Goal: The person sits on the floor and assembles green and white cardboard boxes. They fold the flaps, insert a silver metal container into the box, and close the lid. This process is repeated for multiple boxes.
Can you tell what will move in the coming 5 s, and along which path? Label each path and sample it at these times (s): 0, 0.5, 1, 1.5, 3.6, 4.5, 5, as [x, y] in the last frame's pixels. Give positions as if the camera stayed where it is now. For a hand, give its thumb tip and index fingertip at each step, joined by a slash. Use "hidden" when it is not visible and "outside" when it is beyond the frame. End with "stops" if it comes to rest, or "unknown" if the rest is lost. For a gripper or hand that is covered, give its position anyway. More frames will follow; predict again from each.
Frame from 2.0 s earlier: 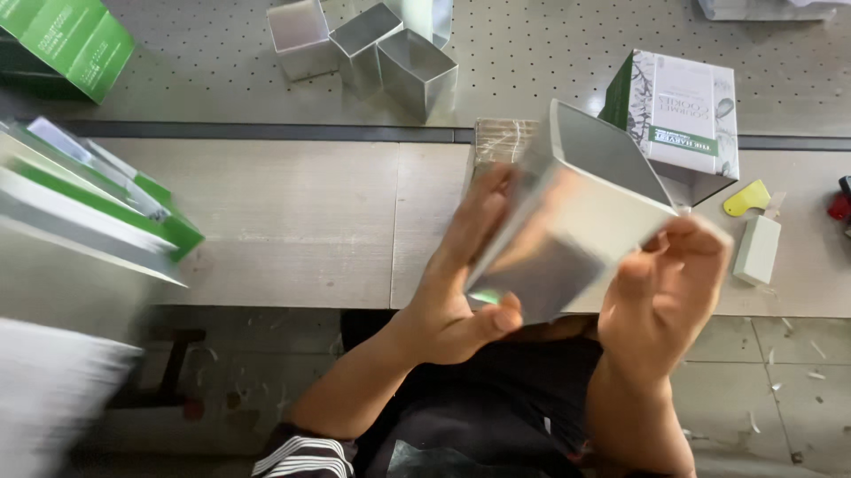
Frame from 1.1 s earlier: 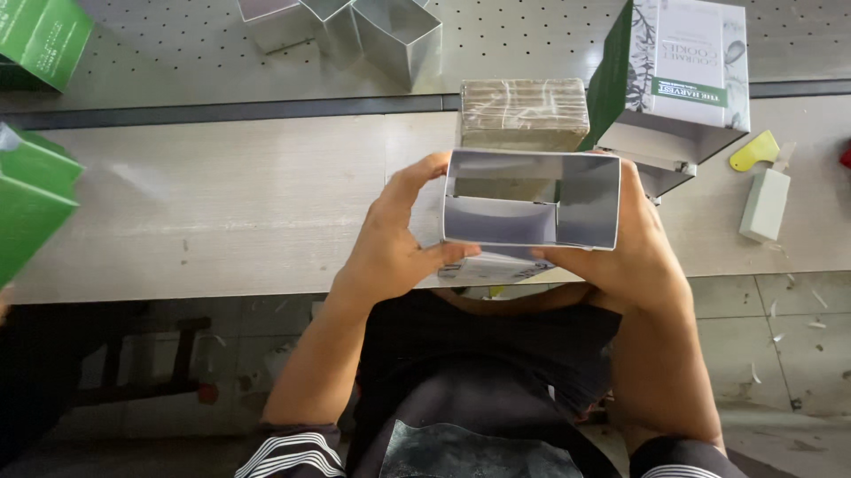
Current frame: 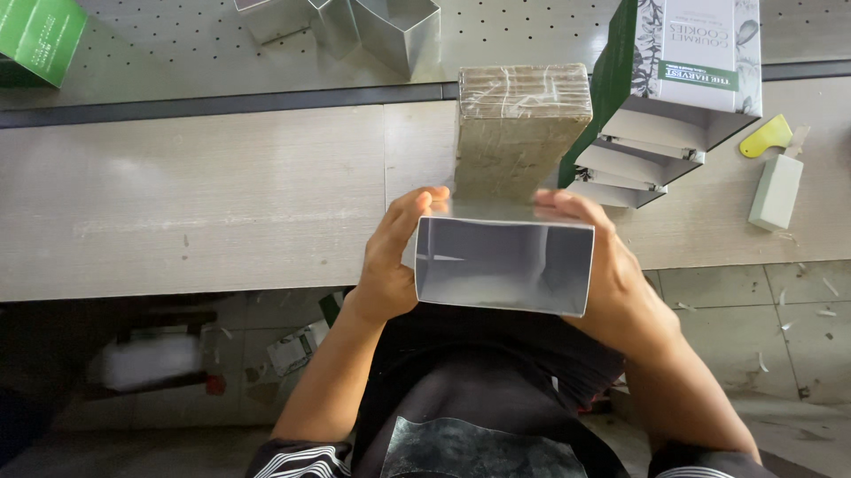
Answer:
silver rectangular sleeve: [505, 259] [523, 229] [514, 221] [512, 214] [585, 162] [644, 189] [566, 227]
green and white cookie box: [485, 266] [490, 273] [490, 276] [493, 277] [782, 137] outside [778, 113]
taped brown cardboard block: [520, 130] [520, 130] [520, 130] [520, 130] [489, 206] [530, 216] [547, 255]
left hand: [456, 263]/[426, 206] [488, 289]/[434, 238] [479, 269]/[436, 254] [482, 268]/[437, 254] [471, 250]/[445, 179] [511, 260]/[490, 187] [525, 240]/[477, 121]
right hand: [527, 304]/[564, 209] [525, 270]/[563, 183] [521, 277]/[537, 185] [519, 282]/[531, 196] [813, 205]/[830, 203] outside [643, 221]/[689, 105]

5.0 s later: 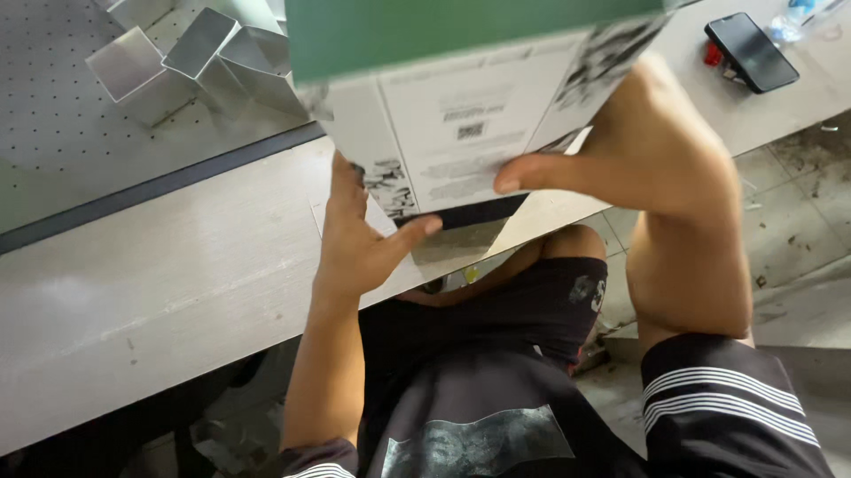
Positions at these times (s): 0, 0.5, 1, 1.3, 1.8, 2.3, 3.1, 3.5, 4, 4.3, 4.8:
green and white cookie box: [472, 86] [454, 192] [461, 186] [465, 187] [462, 186] [454, 202] [456, 206] [456, 204] [457, 192] [447, 193] [440, 201]
left hand: [435, 235]/[356, 143] [441, 272]/[409, 222] [457, 266]/[416, 206] [460, 267]/[414, 202] [461, 263]/[420, 209] [461, 259]/[422, 215] [462, 257]/[441, 223] [463, 257]/[442, 223] [450, 278]/[421, 210] [453, 280]/[426, 225] [434, 269]/[430, 223]
right hand: [507, 188]/[507, 81] [479, 249]/[492, 168] [481, 260]/[483, 222] [487, 260]/[487, 238] [540, 218]/[547, 160] [387, 227]/[362, 140] [372, 231]/[362, 135] [375, 230]/[368, 132] [464, 269]/[518, 201] [451, 266]/[503, 206] [482, 276]/[479, 192]

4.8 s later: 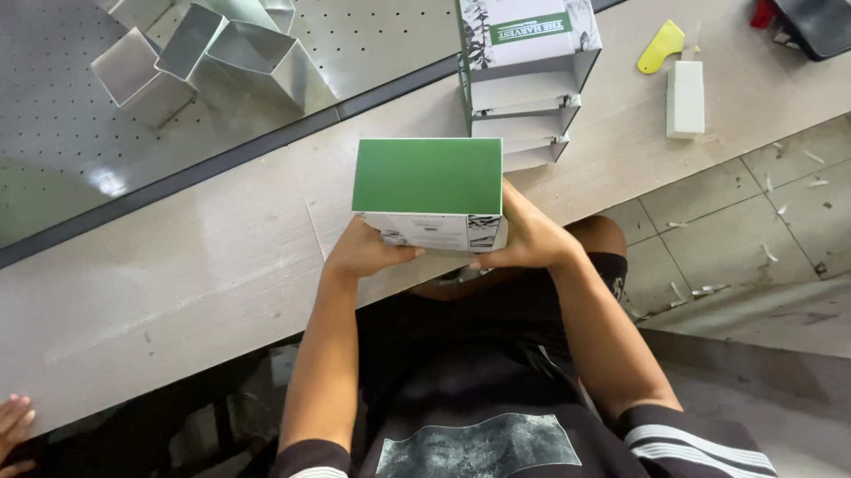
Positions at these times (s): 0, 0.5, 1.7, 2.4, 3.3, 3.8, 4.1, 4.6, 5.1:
silver rectangular sleeve: hidden hidden [288, 252] [305, 307] [127, 433] [16, 420] [35, 405] stops
green and white cookie box: [428, 193] [432, 184] outside [127, 261] [44, 373] outside outside stops
taped brown cardboard block: hidden hidden [452, 185] [452, 185] [452, 185] [452, 185] [452, 185] [432, 189] [388, 145]
green and white cookie box: [528, 35] [528, 35] [528, 35] [528, 35] [528, 35] [528, 35] [528, 35] [523, 8] [580, 269]
left hand: [425, 264]/[420, 216] [428, 265]/[416, 213] [134, 303]/[185, 203] [209, 310]/[256, 251] [228, 315]/[144, 296] [108, 349]/[97, 299] [375, 279]/[329, 224] [434, 245]/[398, 197] [363, 217]/[348, 159]
right hand: [472, 274]/[467, 184] [477, 264]/[474, 190] [400, 391]/[359, 315] [371, 398]/[354, 353] [375, 402]/[332, 357] [400, 406]/[360, 358] [436, 371]/[412, 323] [618, 48]/[632, 1] [663, 216]/[635, 182]

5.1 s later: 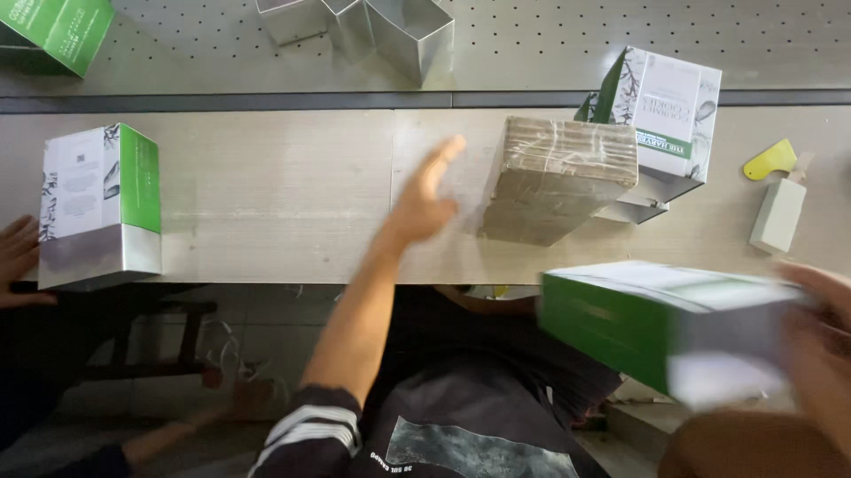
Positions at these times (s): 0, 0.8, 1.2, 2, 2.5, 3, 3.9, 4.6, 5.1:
green and white cookie box: [665, 325] [568, 250] [551, 249] [564, 230] stops
silver rectangular sleeve: [410, 36] [408, 55] [460, 106] [385, 68] [710, 222] [779, 211] [671, 223] [715, 205] [642, 163]
left hand: [454, 202]/[466, 145] [398, 112]/[394, 114] [478, 157]/[470, 154] [366, 132]/[347, 118] [501, 193]/[508, 151] [511, 284]/[468, 184] [574, 255]/[558, 127] [542, 243]/[502, 97] [573, 254]/[522, 159]
right hand: [749, 308]/[733, 268] [651, 232]/[618, 217] [623, 224]/[607, 200] [675, 269]/[662, 213] [687, 301]/[776, 179] [764, 273]/[824, 263] [646, 286]/[750, 199] [658, 292]/[838, 183] [652, 270]/[779, 176]

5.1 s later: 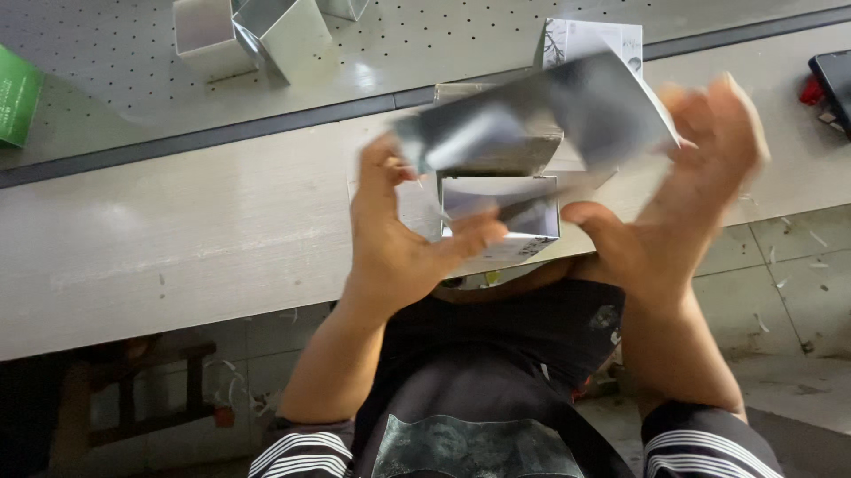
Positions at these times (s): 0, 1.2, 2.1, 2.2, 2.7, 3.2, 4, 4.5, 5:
taped brown cardboard block: [496, 133] [496, 133] [496, 133] [496, 133] [496, 133] [496, 133] [496, 133] [496, 133] [493, 154]
green and white cookie box: [499, 219] [497, 232] [507, 242] [505, 243] [509, 245] [506, 250] [501, 243] [682, 286] [841, 194]
silver rectangular sleeve: [535, 143] [532, 198] [546, 235] [546, 234] [538, 260] [542, 259] [532, 192] [661, 184] [665, 158]
left hand: [501, 241]/[432, 158] [468, 248]/[432, 202] [495, 267]/[448, 238] [501, 274]/[450, 250] [500, 270]/[455, 268] [494, 266]/[464, 262] [483, 268]/[434, 190] [613, 307]/[591, 218] [478, 202]/[456, 145]
right hand: [584, 241]/[681, 129] [549, 246]/[588, 156] [542, 275]/[590, 191] [552, 277]/[590, 194] [555, 283]/[567, 215] [563, 276]/[559, 223] [545, 268]/[580, 210] [652, 309]/[614, 232] [796, 272]/[804, 195]

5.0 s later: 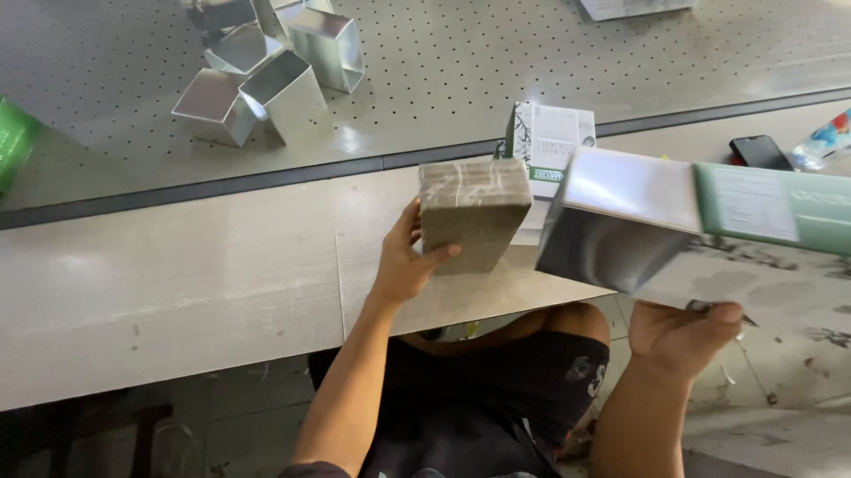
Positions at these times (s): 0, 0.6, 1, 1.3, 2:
taped brown cardboard block: [472, 212] [431, 283] [450, 306] [450, 306] hidden
green and white cookie box: [758, 252] [597, 137] [507, 160] [525, 160] [469, 233]
silver rectangular sleeve: [618, 219] [431, 243] [443, 288] [459, 289] hidden
left hand: [458, 254]/[438, 203] [434, 306]/[408, 249] [438, 321]/[380, 232] [444, 296]/[382, 207] [443, 311]/[395, 237]
right hand: [733, 318]/[733, 253] [610, 236]/[638, 165] [523, 262]/[525, 202] [495, 311]/[501, 257] [456, 309]/[471, 298]

